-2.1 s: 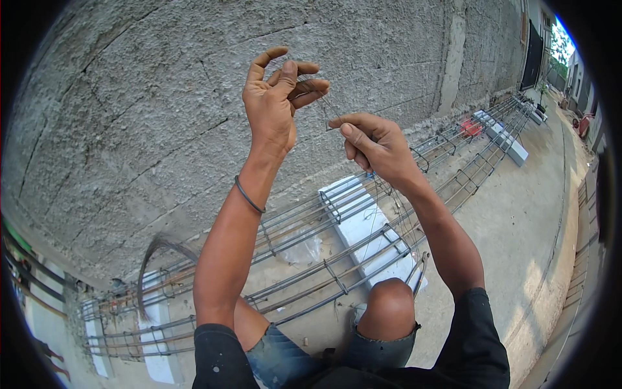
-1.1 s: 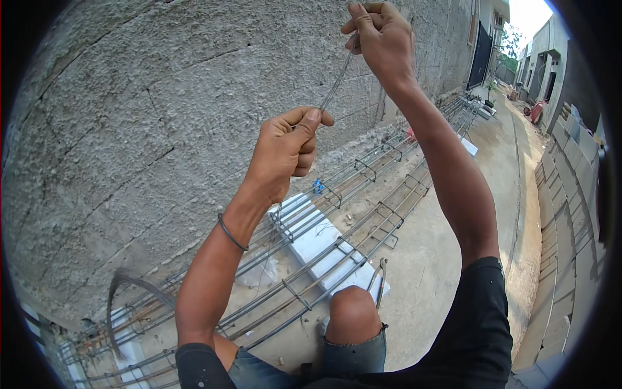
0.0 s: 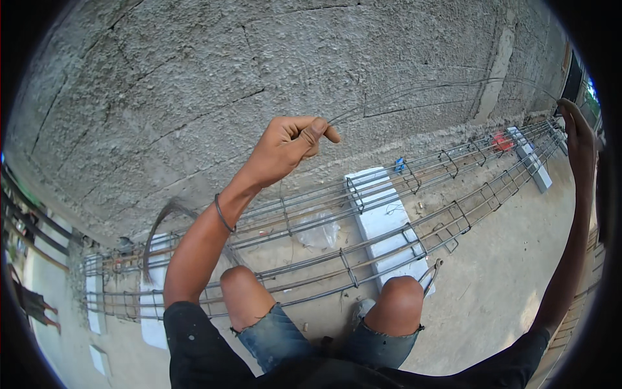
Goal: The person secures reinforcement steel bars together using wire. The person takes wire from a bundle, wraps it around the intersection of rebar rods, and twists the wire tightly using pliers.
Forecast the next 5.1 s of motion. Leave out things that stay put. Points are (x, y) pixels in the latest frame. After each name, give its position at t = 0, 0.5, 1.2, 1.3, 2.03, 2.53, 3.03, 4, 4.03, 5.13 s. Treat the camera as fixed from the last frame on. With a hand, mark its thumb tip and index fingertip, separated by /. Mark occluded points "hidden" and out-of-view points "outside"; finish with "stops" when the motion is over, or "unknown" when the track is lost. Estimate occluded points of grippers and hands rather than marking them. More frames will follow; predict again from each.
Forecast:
thin tie wire strands: (437, 86) (363, 184) (401, 211) (377, 225) (439, 198) (428, 206) (389, 215) (425, 237) (427, 244) (383, 289)
left hand: (329, 129)/(329, 153) (274, 146)/(284, 145) (336, 197)/(337, 197) (305, 161)/(310, 162) (354, 215)/(346, 220) (368, 206)/(357, 222) (328, 172)/(327, 184) (347, 201)/(346, 202) (356, 205)/(355, 208) (373, 287)/(378, 287)
right hand: (562, 115)/(558, 106) (475, 213)/(468, 214) (474, 237)/(477, 240) (464, 261)/(465, 263) (488, 280)/(492, 266) (454, 231)/(473, 221) (434, 246)/(438, 231) (470, 264)/(467, 265) (466, 266)/(465, 268) (393, 292)/(390, 293)

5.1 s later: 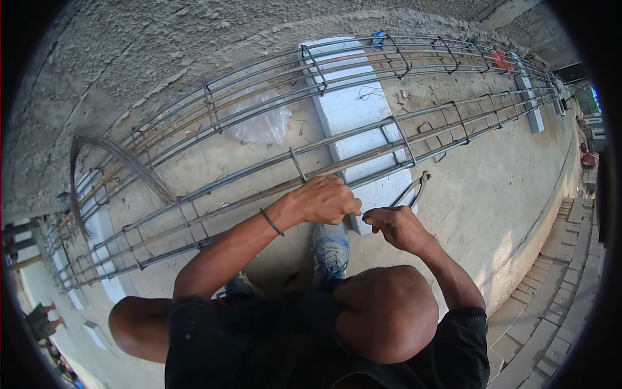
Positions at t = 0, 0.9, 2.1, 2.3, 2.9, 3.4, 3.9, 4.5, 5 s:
thin tie wire strands: (361, 214) (315, 153) (301, 154) (304, 157) (294, 152) (304, 155) (297, 146) (311, 139) (347, 185)
left hand: (346, 210)/(354, 209) (283, 146)/(274, 167) (279, 138)/(274, 145) (280, 135)/(279, 136) (274, 129)/(266, 127) (286, 141)/(282, 140) (296, 157)/(297, 151) (290, 138)/(286, 141) (290, 160)/(286, 162)
right hand: (375, 221)/(369, 219) (338, 159)/(331, 155) (323, 163)/(317, 158) (321, 166)/(315, 162) (317, 163)/(310, 161) (328, 160)/(322, 159) (295, 132)/(297, 136) (301, 124)/(308, 136) (303, 150)/(304, 153)

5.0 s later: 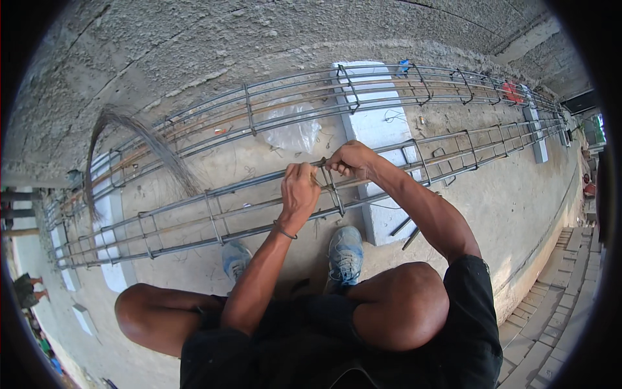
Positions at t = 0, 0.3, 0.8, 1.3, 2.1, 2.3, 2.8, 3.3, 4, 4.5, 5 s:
thin tie wire strands: (367, 197) (332, 172) (327, 176) (349, 159) (334, 190) (335, 202) (362, 232) (368, 233) (370, 234) (369, 235) (403, 212)
long steel pliers: (407, 230) (407, 230) (407, 230) (407, 230) (407, 230) (407, 230) (425, 216) (452, 215) (365, 181) (366, 173) (359, 170)
left hand: (318, 170)/(313, 171) (349, 180)/(344, 170) (321, 173)/(327, 172) (334, 156)/(333, 158) (334, 160)/(336, 164) (333, 162)/(333, 163) (337, 174)/(340, 171) (340, 172)/(343, 168) (340, 176)/(347, 172) (340, 177)/(343, 171) (342, 157)/(352, 162)
right hand: (329, 162)/(330, 165) (328, 162)/(336, 160) (342, 175)/(345, 168) (357, 168)/(358, 169) (333, 212)/(327, 192) (359, 226)/(355, 212) (411, 225)/(424, 226) (447, 250)/(450, 242) (393, 202)/(386, 200) (403, 182)/(391, 182) (398, 182)/(396, 171)

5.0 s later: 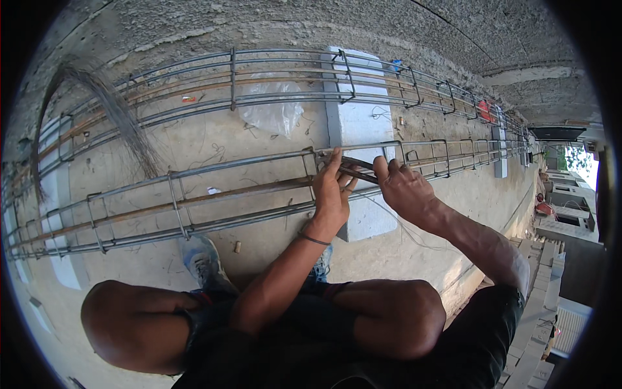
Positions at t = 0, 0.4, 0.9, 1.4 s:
thin tie wire strands: (389, 214) (403, 228) (420, 247) hidden
long steel pliers: (357, 168) (359, 173) (355, 180) (373, 171)
left hand: (333, 150)/(340, 155) (339, 146)/(344, 156) (340, 146)/(340, 160) (360, 145)/(364, 159)
right hand: (386, 183)/(387, 172) (371, 205)/(368, 170) (357, 201)/(374, 211) (393, 192)/(399, 176)

